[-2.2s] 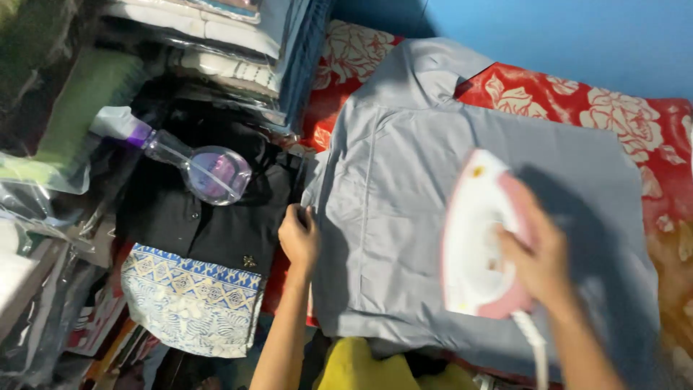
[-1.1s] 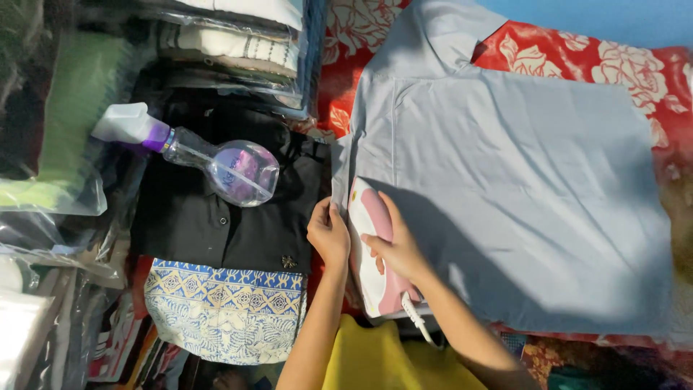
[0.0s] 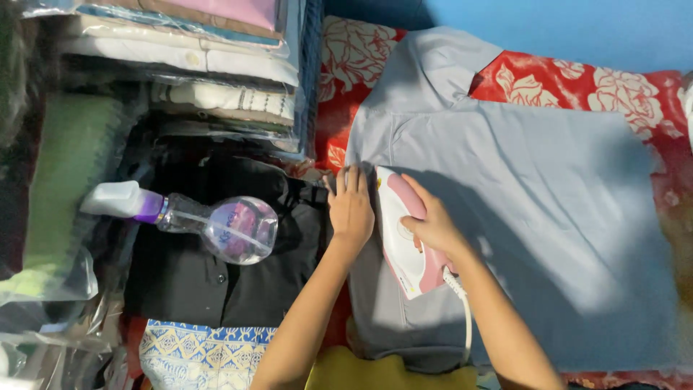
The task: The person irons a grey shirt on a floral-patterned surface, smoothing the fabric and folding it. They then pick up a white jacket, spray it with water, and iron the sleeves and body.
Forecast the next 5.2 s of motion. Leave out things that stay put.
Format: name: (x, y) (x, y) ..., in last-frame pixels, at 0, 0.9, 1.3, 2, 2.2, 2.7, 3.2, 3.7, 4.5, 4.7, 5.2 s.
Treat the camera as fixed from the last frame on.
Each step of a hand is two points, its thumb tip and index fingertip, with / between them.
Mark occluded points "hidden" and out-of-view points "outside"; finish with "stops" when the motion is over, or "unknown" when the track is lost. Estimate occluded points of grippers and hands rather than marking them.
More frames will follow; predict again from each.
pink and white iron: (412, 233) (387, 148) (382, 165) (381, 173) (391, 197) (374, 187) (374, 198) (407, 295) (589, 357) (674, 350) outside
left hand: (363, 196)/(363, 171) (359, 216)/(350, 176) (353, 219)/(345, 183) (345, 213)/(347, 182) (345, 219)/(347, 185) (344, 217)/(347, 187) (343, 215)/(345, 187) (343, 215)/(344, 185) (359, 213)/(348, 186) (352, 213)/(339, 192) unknown
right hand: (408, 222)/(406, 178) (394, 162)/(382, 123) (389, 172)/(376, 134) (375, 174)/(372, 136) (387, 206)/(379, 164) (378, 193)/(374, 151) (374, 197)/(379, 154) (401, 266)/(387, 221) (511, 336)/(479, 289) (587, 334)/(562, 285) outside

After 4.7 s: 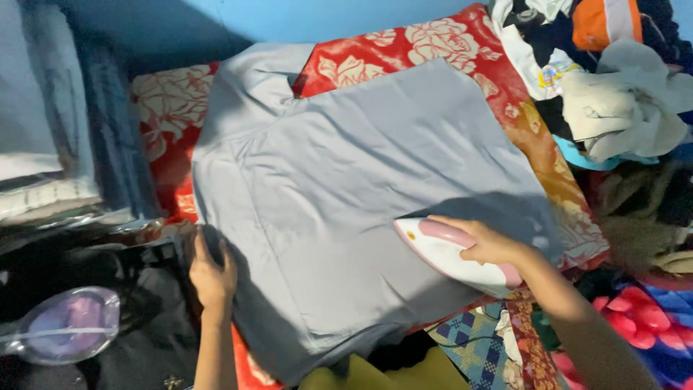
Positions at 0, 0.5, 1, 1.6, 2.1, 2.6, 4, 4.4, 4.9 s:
pink and white iron: (459, 253) (592, 183) (605, 120) (587, 136) stops
grey long-sleeved shirt: (363, 200) (363, 200) (387, 189) (400, 186) (391, 165) (386, 152) (367, 155) stops
right hand: (467, 254)/(436, 221) (581, 194)/(568, 158) (564, 126)/(574, 96) (523, 261)/(520, 252) (529, 202)/(522, 194) (517, 127)/(519, 113) (489, 141)/(502, 131) (496, 147)/(511, 144) (503, 139)/(510, 142)

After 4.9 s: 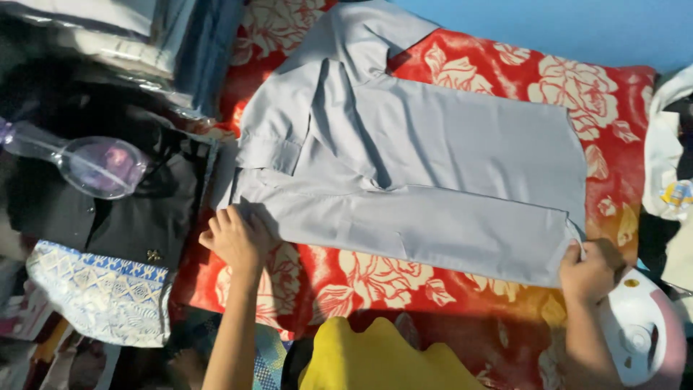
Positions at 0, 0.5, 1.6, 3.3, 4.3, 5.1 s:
grey long-sleeved shirt: (409, 177) (404, 176) (405, 166) hidden (414, 195) (418, 178)
left hand: (251, 217)/(238, 214) (209, 233)/(202, 229) (382, 231)/(344, 190) (355, 235)/(331, 191) (281, 206)/(254, 212) (319, 128)/(313, 119)
right hand: (575, 246)/(581, 253) (572, 239)/(580, 245) (514, 218)/(538, 201) unknown

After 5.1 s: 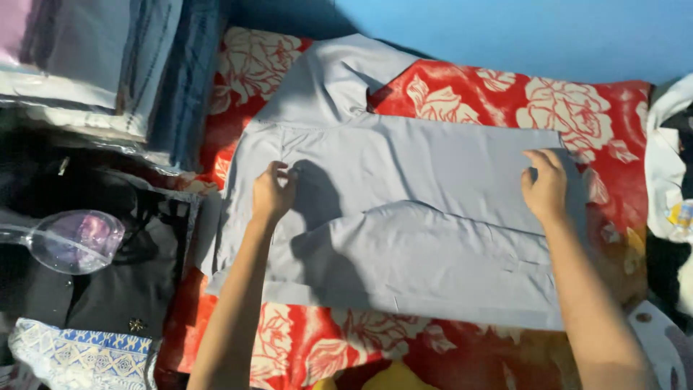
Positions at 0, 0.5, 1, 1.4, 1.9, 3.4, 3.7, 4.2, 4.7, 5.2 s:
grey long-sleeved shirt: (395, 217) (392, 199) (380, 220) (385, 223) (374, 216) (375, 247) (384, 244) (378, 246) (384, 248) (391, 249)
left hand: (289, 176)/(281, 167) (275, 109)/(273, 107) (250, 204)/(244, 201) (261, 205)/(250, 204) (258, 203)/(247, 199) (245, 197)/(244, 204) (228, 186)/(236, 201) (244, 184)/(231, 180) (268, 180)/(248, 155) (250, 161)/(235, 153)
right hand: (526, 173)/(524, 154) (507, 141)/(508, 129) (525, 232)/(520, 223) (427, 85)/(430, 86) (398, 124)/(411, 107) outside (609, 274)/(627, 269) (550, 255)/(579, 256) (561, 215)/(585, 206) (558, 219)/(593, 213)

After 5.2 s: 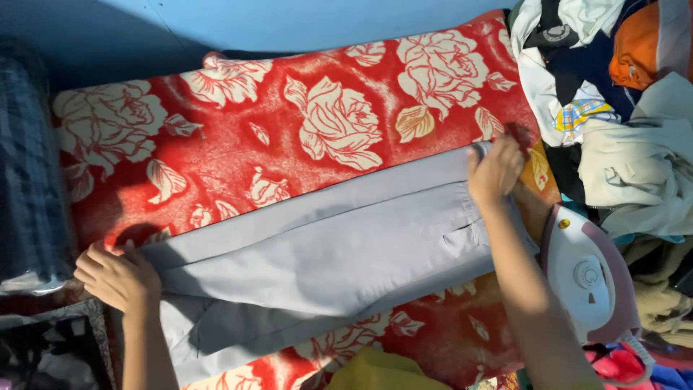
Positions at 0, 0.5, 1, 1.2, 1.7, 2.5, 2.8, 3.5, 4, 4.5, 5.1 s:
grey long-sleeved shirt: (330, 258) (319, 243) (319, 243) (319, 243) (319, 243) (343, 238) (335, 238) (318, 258) (318, 258) (318, 258) (332, 253)
left hand: (133, 243)/(106, 245) (173, 250)/(131, 251) (227, 306)/(187, 292) (212, 310)/(174, 299) (187, 361)/outside (278, 332)/(230, 314) (280, 330)/(232, 307) (205, 360)/(172, 359) (190, 307)/(156, 294) (221, 270)/(192, 240) (257, 283)/(229, 245)
right hand: (465, 154)/(490, 136) (461, 171)/(474, 147) (266, 285)/(239, 261) (265, 282)/(230, 271) (191, 281)/(169, 272) (227, 196)/(225, 196) (210, 217)/(206, 209) (246, 301)/(216, 288) (244, 313)/(222, 309) (470, 205)/(495, 199) (478, 189)/(498, 193)

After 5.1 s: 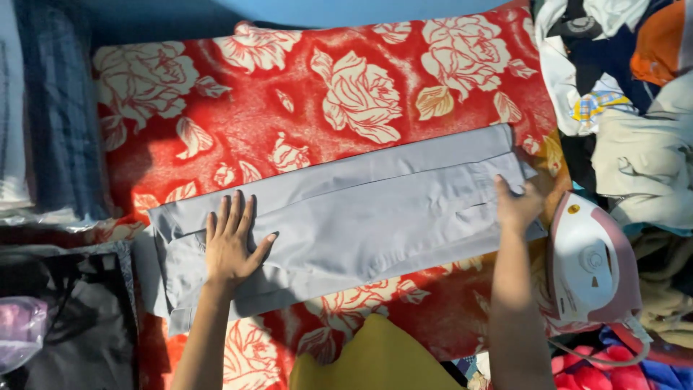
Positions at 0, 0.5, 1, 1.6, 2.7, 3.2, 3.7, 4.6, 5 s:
pink and white iron: (593, 262) (593, 262) (593, 262) (593, 257) (388, 127) (316, 138) (223, 179) (342, 144) (460, 124)
left hand: (275, 238)/(252, 198) (297, 213)/(275, 182) (318, 217)/(297, 176) (355, 241)/(332, 200) (322, 210)/(271, 202) (272, 212)/(219, 210) (209, 226)/(160, 225) (213, 228)/(161, 229) (209, 230)/(157, 233)
right hand: (500, 179)/(519, 185) (432, 172)/(459, 150) (486, 152)/(499, 128) (606, 225)/(627, 224) (363, 142)/(351, 113) (285, 161)/(268, 136) (180, 202)/(164, 178) (317, 169)/(302, 141) (436, 144)/(427, 114)

